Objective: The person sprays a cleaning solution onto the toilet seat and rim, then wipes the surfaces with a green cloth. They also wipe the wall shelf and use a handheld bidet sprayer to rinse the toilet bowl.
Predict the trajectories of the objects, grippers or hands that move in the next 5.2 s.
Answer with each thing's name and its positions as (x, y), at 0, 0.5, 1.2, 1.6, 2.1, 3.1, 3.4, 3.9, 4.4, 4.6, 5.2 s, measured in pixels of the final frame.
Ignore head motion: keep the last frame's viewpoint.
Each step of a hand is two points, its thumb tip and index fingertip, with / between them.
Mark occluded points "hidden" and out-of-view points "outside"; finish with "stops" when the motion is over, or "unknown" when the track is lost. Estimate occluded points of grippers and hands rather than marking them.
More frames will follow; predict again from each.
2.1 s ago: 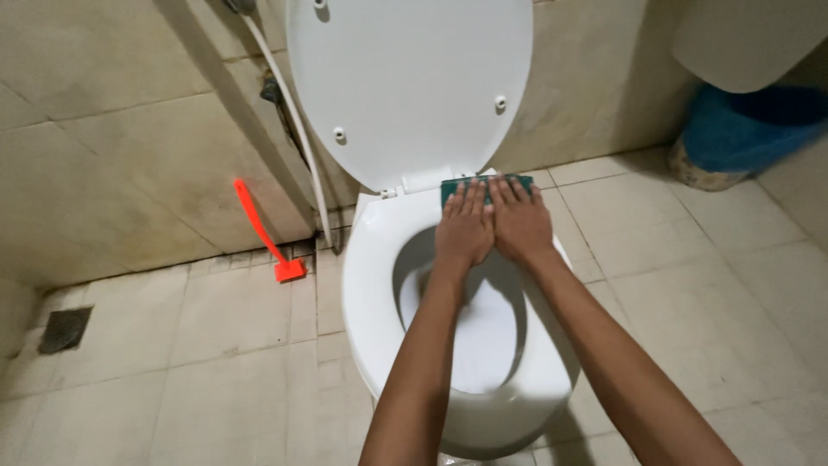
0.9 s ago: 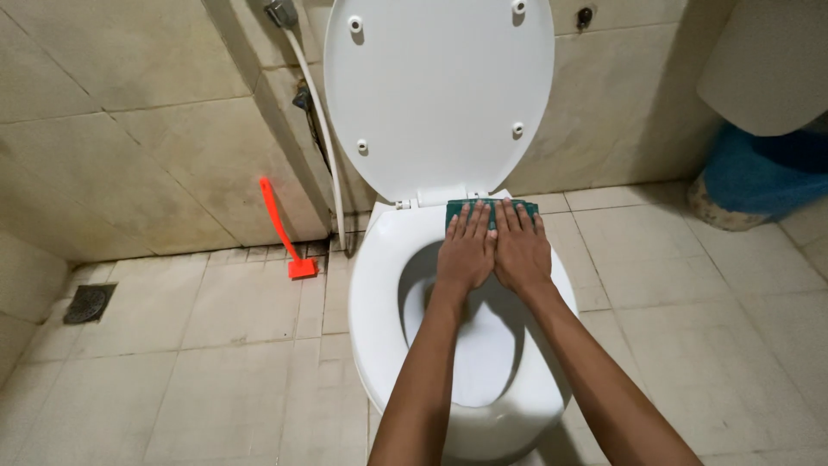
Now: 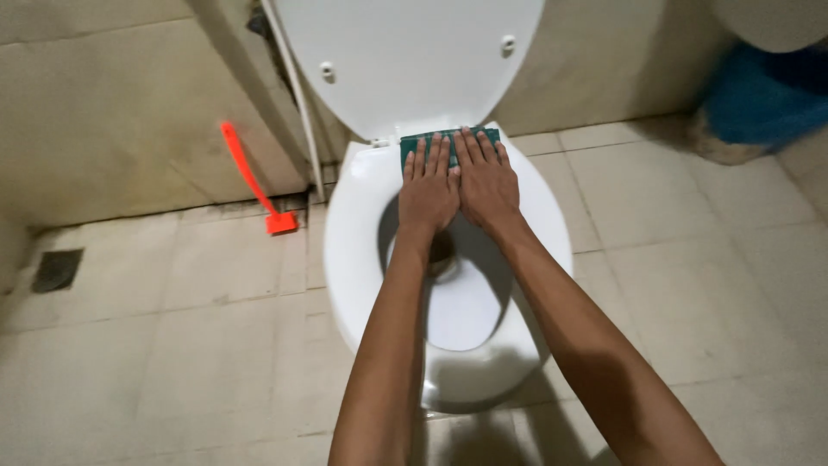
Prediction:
green scouring cloth: (449, 146) (516, 167) (473, 139) (501, 162) (518, 165) (509, 177) (513, 184) (520, 209) (535, 258) (529, 221) (492, 142)
left hand: (456, 168)/(445, 140) (517, 184)/(513, 157) (484, 150)/(474, 126) (514, 178)/(500, 150) (530, 186)/(514, 161) (523, 195)/(509, 167) (525, 199)/(511, 171) (531, 223)/(513, 197) (548, 277)/(522, 245) (542, 239)/(520, 212) (506, 149)/(490, 126)
right hand: (458, 168)/(460, 134) (519, 188)/(532, 158) (484, 151)/(486, 123) (514, 179)/(514, 149) (529, 189)/(529, 160) (521, 197)/(522, 165) (523, 206)/(525, 169) (531, 229)/(530, 195) (552, 281)/(544, 244) (542, 240)/(539, 206) (508, 157)/(507, 128)

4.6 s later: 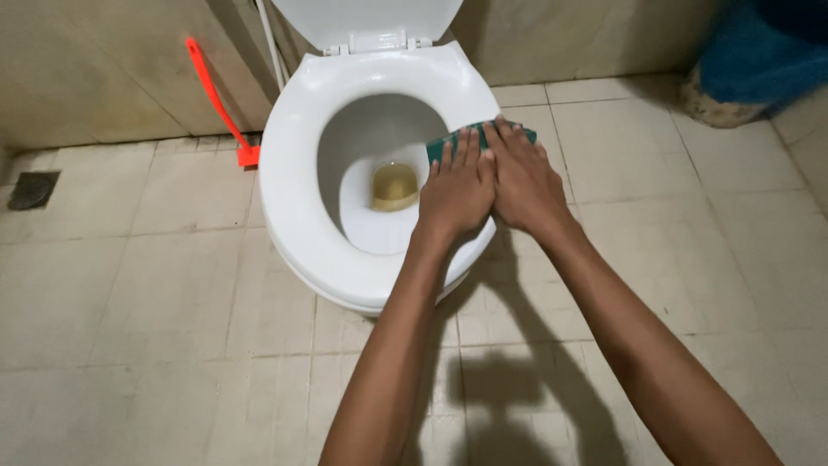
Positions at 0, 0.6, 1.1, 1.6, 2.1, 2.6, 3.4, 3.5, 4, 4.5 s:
green scouring cloth: (477, 140) (452, 60) (462, 98) (477, 176) (461, 92) (436, 49) (466, 118) (470, 125) (439, 83) (434, 82)
left hand: (487, 156)/(472, 133) (465, 68)/(454, 47) (469, 111)/(458, 88) (491, 192)/(472, 164) (469, 105)/(459, 82) (449, 60)/(439, 38) (475, 128)/(461, 106) (478, 135)/(462, 112) (446, 103)/(433, 78) (439, 91)/(426, 67)
right hand: (486, 157)/(490, 124) (465, 75)/(468, 45) (471, 116)/(470, 80) (490, 193)/(490, 161) (468, 117)/(471, 75) (448, 67)/(450, 36) (473, 139)/(473, 102) (476, 143)/(476, 105) (445, 104)/(443, 71) (438, 94)/(437, 60)

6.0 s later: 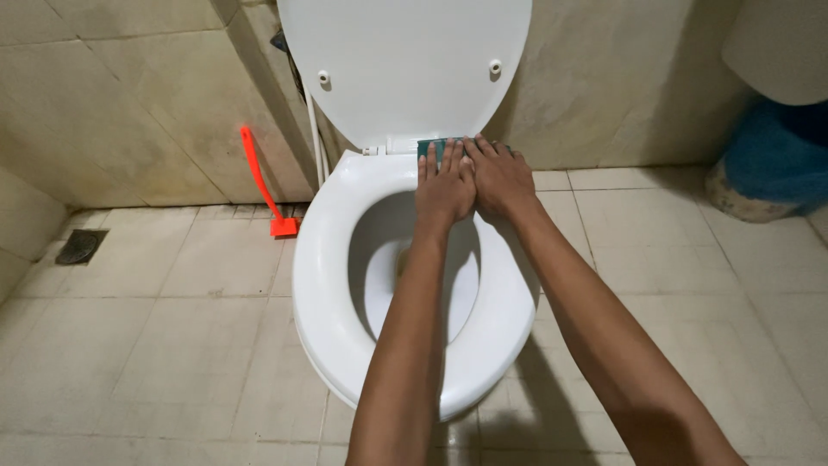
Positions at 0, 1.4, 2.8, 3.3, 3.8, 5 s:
green scouring cloth: (461, 153) (469, 162) (489, 225) (475, 170) (466, 160) (494, 203)
left hand: (467, 163)/(458, 142) (474, 178)/(462, 153) (495, 239)/(480, 217) (484, 186)/(471, 161) (475, 168)/(463, 146) (502, 217)/(484, 194)
right hand: (467, 167)/(468, 138) (474, 180)/(474, 148) (495, 241)/(492, 208) (483, 188)/(482, 155) (474, 171)/(474, 144) (500, 223)/(497, 188)

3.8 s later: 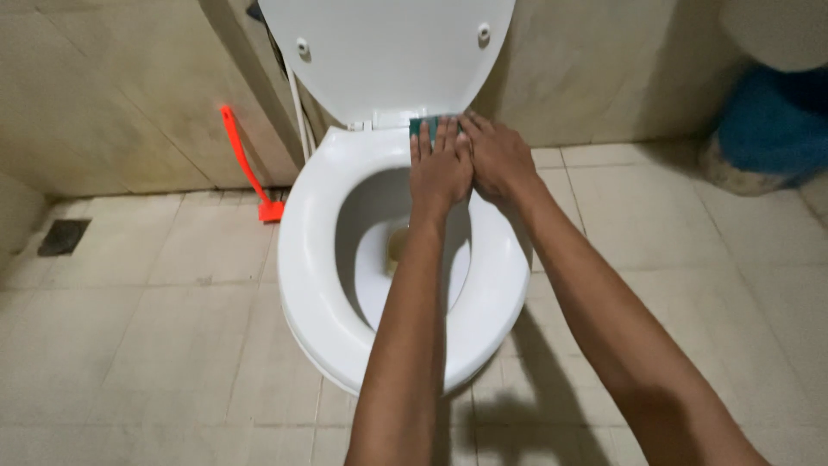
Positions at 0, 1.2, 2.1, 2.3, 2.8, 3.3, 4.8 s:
green scouring cloth: (454, 131) (483, 173) (461, 130) (471, 150) (491, 203) (479, 169) (497, 204)
left hand: (464, 138)/(451, 116) (490, 186)/(473, 164) (475, 141)/(459, 119) (484, 162)/(466, 137) (498, 217)/(481, 193) (487, 182)/(470, 161) (506, 220)/(489, 197)
right hand: (462, 141)/(462, 114) (488, 194)/(486, 158) (473, 142)/(472, 113) (482, 165)/(481, 133) (496, 218)/(495, 184) (485, 189)/(485, 153) (503, 219)/(501, 185)

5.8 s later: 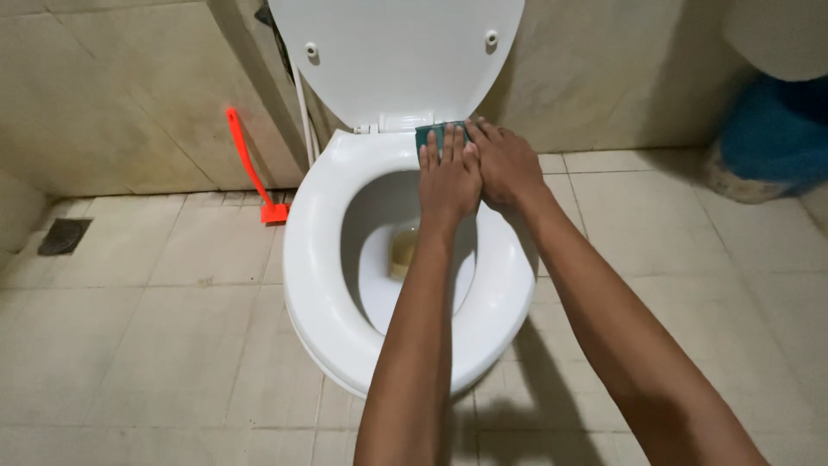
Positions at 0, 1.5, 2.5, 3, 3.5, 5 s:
green scouring cloth: (461, 138) (476, 142) (505, 202) (504, 211) (478, 153) (501, 294)
left hand: (472, 147)/(458, 127) (487, 154)/(474, 129) (510, 211)/(496, 187) (512, 226)/(498, 201) (485, 167)/(472, 142) (496, 312)/(486, 279)
right hand: (470, 149)/(471, 120) (487, 156)/(489, 125) (511, 216)/(513, 183) (507, 233)/(512, 192) (485, 170)/(487, 136) (497, 318)/(508, 275)

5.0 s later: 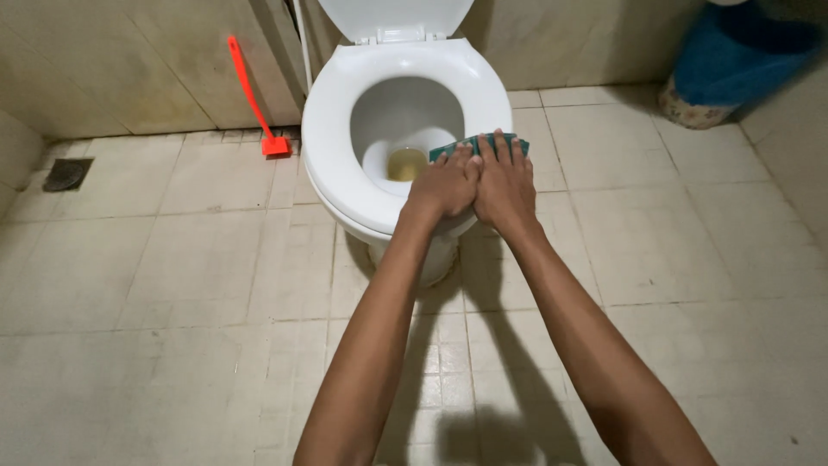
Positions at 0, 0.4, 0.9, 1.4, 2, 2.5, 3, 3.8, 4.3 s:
green scouring cloth: (477, 149) (488, 112) (492, 105) (485, 151) (489, 123) (491, 106) (478, 170) (502, 93) (489, 99)
left hand: (474, 159)/(466, 146) (497, 123)/(486, 109) (496, 109)/(485, 100) (481, 162)/(470, 149) (494, 134)/(484, 122) (490, 112)/(484, 102) (476, 184)/(465, 164) (510, 101)/(497, 89) (488, 105)/(479, 95)
right hand: (474, 162)/(483, 135) (494, 121)/(501, 96) (498, 109)/(503, 88) (481, 161)/(489, 138) (490, 129)/(497, 108) (491, 116)/(497, 91) (472, 183)/(488, 157) (508, 98)/(516, 75) (494, 107)/(504, 83)

